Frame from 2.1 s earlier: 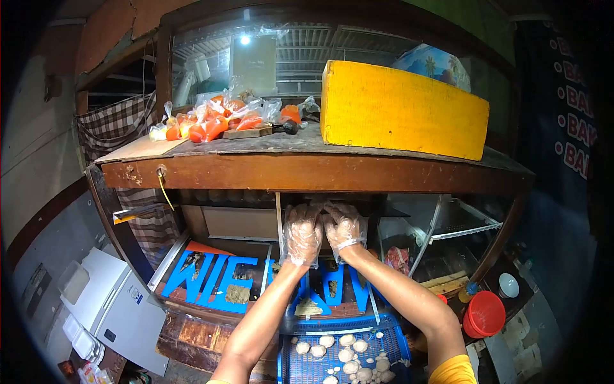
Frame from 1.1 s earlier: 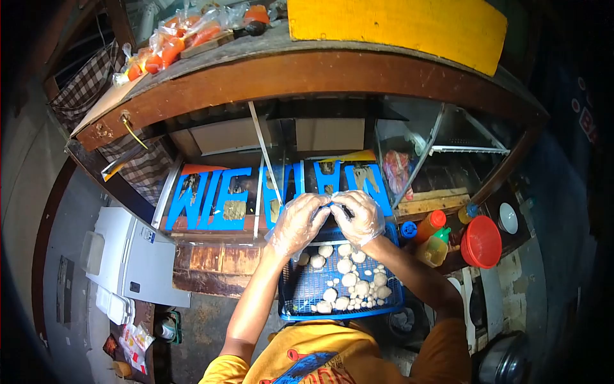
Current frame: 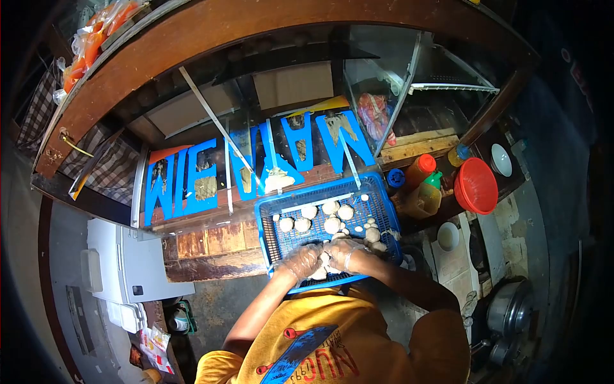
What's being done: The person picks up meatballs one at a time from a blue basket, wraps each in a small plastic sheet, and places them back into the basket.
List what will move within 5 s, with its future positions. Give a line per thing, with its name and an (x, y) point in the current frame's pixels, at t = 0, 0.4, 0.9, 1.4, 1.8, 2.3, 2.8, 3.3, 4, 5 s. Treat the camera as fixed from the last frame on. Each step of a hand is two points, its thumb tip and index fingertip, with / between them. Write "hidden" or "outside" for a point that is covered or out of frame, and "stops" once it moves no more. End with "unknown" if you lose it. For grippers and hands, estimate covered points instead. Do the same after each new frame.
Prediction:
pale round meatball: (324, 259) (323, 259) (317, 249) (312, 227) (301, 199) (286, 149) (267, 115) (259, 82) hidden hidden
left hand: (320, 260)/(322, 248) (320, 262)/(323, 250) (318, 257)/(317, 242) (308, 236)/(308, 215) (300, 208)/(296, 186) (288, 159)/(281, 133) (271, 124)/(261, 97) (266, 91)/(256, 68) (257, 77)/(252, 70) (294, 157)/(289, 145)
right hand: (329, 263)/(327, 254) (329, 260)/(326, 256) (321, 256)/(319, 243) (317, 233)/(312, 215) (307, 205)/(305, 185) (295, 155)/(293, 135) (281, 119)/(279, 98) (274, 87)/(274, 71) (271, 74)/(270, 66) (296, 151)/(297, 145)

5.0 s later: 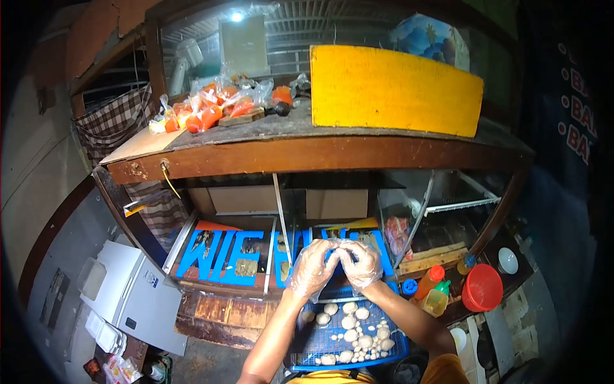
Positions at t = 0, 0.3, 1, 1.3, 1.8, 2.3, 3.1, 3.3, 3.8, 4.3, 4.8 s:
pale round meatball: (328, 359) (328, 359) (328, 359) (328, 359) (328, 359) (330, 359) (327, 357) (327, 354) (330, 332) (335, 307) (339, 265)
left hand: (337, 254)/(336, 245) (343, 274)/(340, 267) (346, 316)/(345, 309) (349, 328)/(347, 321) (339, 346)/(342, 338) (328, 357)/(328, 348) (322, 362)/(322, 353) (325, 360)/(324, 350) (330, 339)/(331, 328) (333, 317)/(333, 302) (336, 277)/(334, 255)
right hand: (339, 251)/(341, 246) (342, 272)/(345, 267) (348, 313)/(348, 309) (349, 326)/(350, 321) (343, 347)/(337, 340) (335, 357)/(330, 352) (327, 361)/(327, 357) (328, 359)/(327, 353) (333, 340)/(330, 330) (342, 314)/(337, 301) (343, 276)/(341, 259)

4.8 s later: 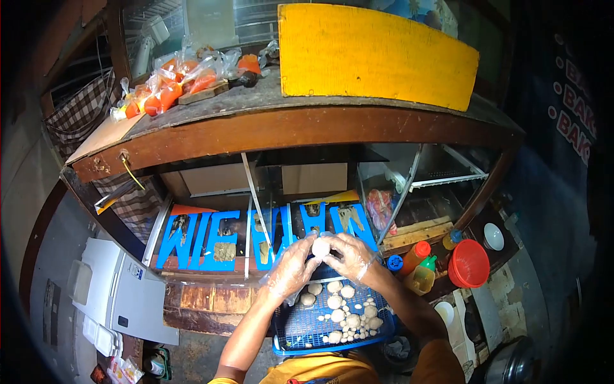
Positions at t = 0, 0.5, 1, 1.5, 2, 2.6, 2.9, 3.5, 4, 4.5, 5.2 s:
pale round meatball: (320, 248) (323, 210) (317, 178) hidden hidden hidden hidden hidden hidden hidden hidden
left hand: (318, 260)/(314, 236) (319, 220)/(318, 195) (313, 190)/(312, 170) (305, 171)/(303, 155) (306, 171)/(307, 158) (305, 186)/(309, 174) (307, 202)/(310, 188) (317, 256)/(318, 244) (329, 289)/(331, 279) (335, 311)/(336, 301) (337, 320)/(340, 306)
right hand: (325, 259)/(322, 241) (325, 219)/(328, 200) (323, 188)/(324, 171) (308, 167)/(310, 160) (305, 168)/(306, 159) (310, 181)/(307, 174) (312, 199)/(310, 191) (321, 251)/(321, 246) (334, 283)/(333, 278) (340, 309)/(338, 303) (345, 321)/(343, 308)

